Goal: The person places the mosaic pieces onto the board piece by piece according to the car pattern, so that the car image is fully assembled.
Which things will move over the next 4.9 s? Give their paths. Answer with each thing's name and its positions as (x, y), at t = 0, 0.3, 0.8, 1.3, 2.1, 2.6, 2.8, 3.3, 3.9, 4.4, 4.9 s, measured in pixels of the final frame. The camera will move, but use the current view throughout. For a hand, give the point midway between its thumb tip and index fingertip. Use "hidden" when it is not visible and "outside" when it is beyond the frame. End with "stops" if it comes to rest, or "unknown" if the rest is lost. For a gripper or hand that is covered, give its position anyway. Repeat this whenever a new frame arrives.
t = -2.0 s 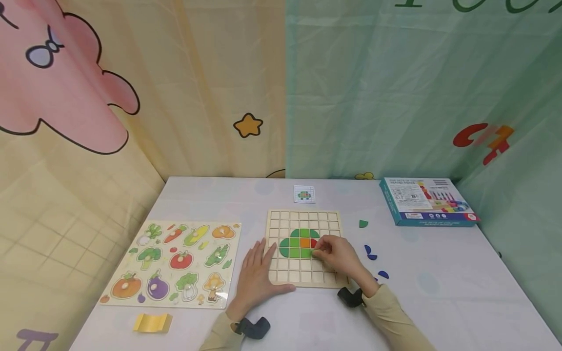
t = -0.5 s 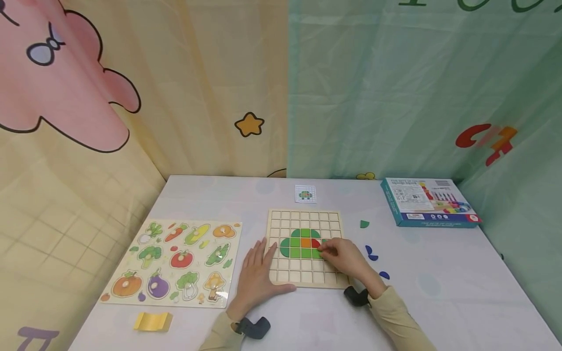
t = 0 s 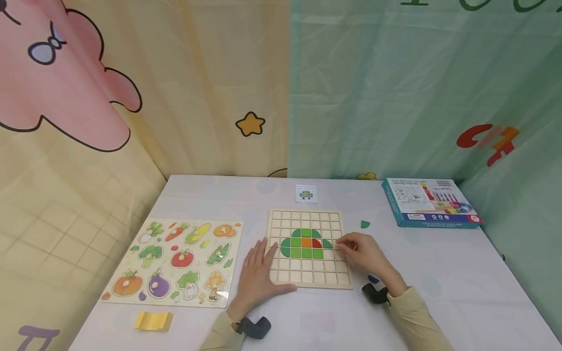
green quarter-circle mosaic piece: (365, 223) (363, 224) (365, 224) (364, 226) (363, 227) (356, 236) (345, 244) (330, 254) stops
right hand: (337, 247) (364, 231) (368, 227) (367, 230) (364, 229) (357, 239) (347, 246) (332, 254) (329, 253) (330, 255) (353, 244)

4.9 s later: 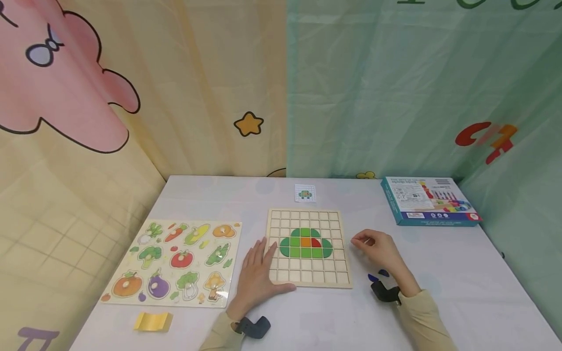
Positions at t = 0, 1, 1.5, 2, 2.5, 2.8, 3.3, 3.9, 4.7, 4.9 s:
blue semicircle mosaic piece: hidden (367, 247) (363, 249) (334, 252) (303, 261) (295, 262) stops
right hand: (352, 243) (368, 252) (364, 253) (333, 256) (302, 264) (294, 264) (292, 264) (294, 264) (360, 258) (374, 260)

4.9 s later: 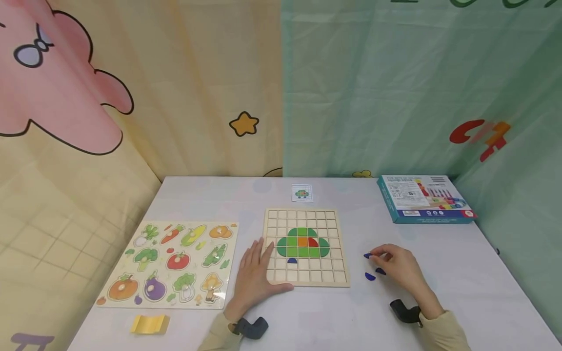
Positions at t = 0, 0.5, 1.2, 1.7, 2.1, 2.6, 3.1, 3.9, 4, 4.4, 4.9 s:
blue semicircle mosaic piece: (368, 255) (368, 256) (368, 256) (367, 255) (367, 255) (349, 255) (311, 260) (292, 265) stops
right hand: (371, 258) (373, 258) (371, 261) (370, 259) (370, 260) (348, 260) (310, 265) (292, 269) stops

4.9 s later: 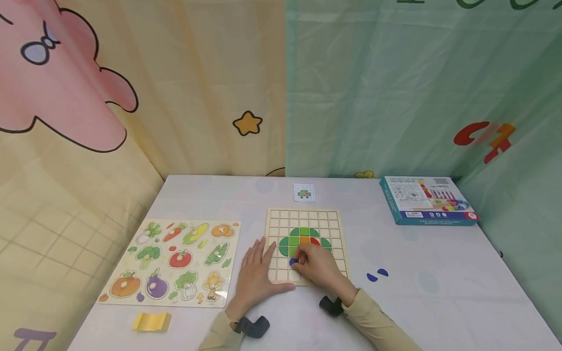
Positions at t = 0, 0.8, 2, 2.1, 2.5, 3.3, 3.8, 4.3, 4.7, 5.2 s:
blue semicircle mosaic piece: (383, 272) hidden (382, 269) (382, 269) (382, 270) (362, 261) (326, 260) (316, 262) stops
right hand: (292, 266) (352, 263) (383, 273) (383, 273) (383, 274) (361, 266) (326, 263) (315, 265) (315, 264) (323, 264)

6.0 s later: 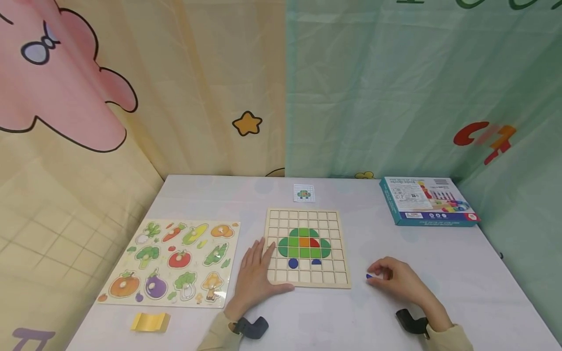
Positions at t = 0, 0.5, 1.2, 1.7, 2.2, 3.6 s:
blue semicircle mosaic piece: (369, 277) (370, 279) (368, 281) (348, 271) (321, 266) (315, 265)
right hand: (367, 278) (369, 283) (368, 284) (346, 274) (320, 271) (313, 269)

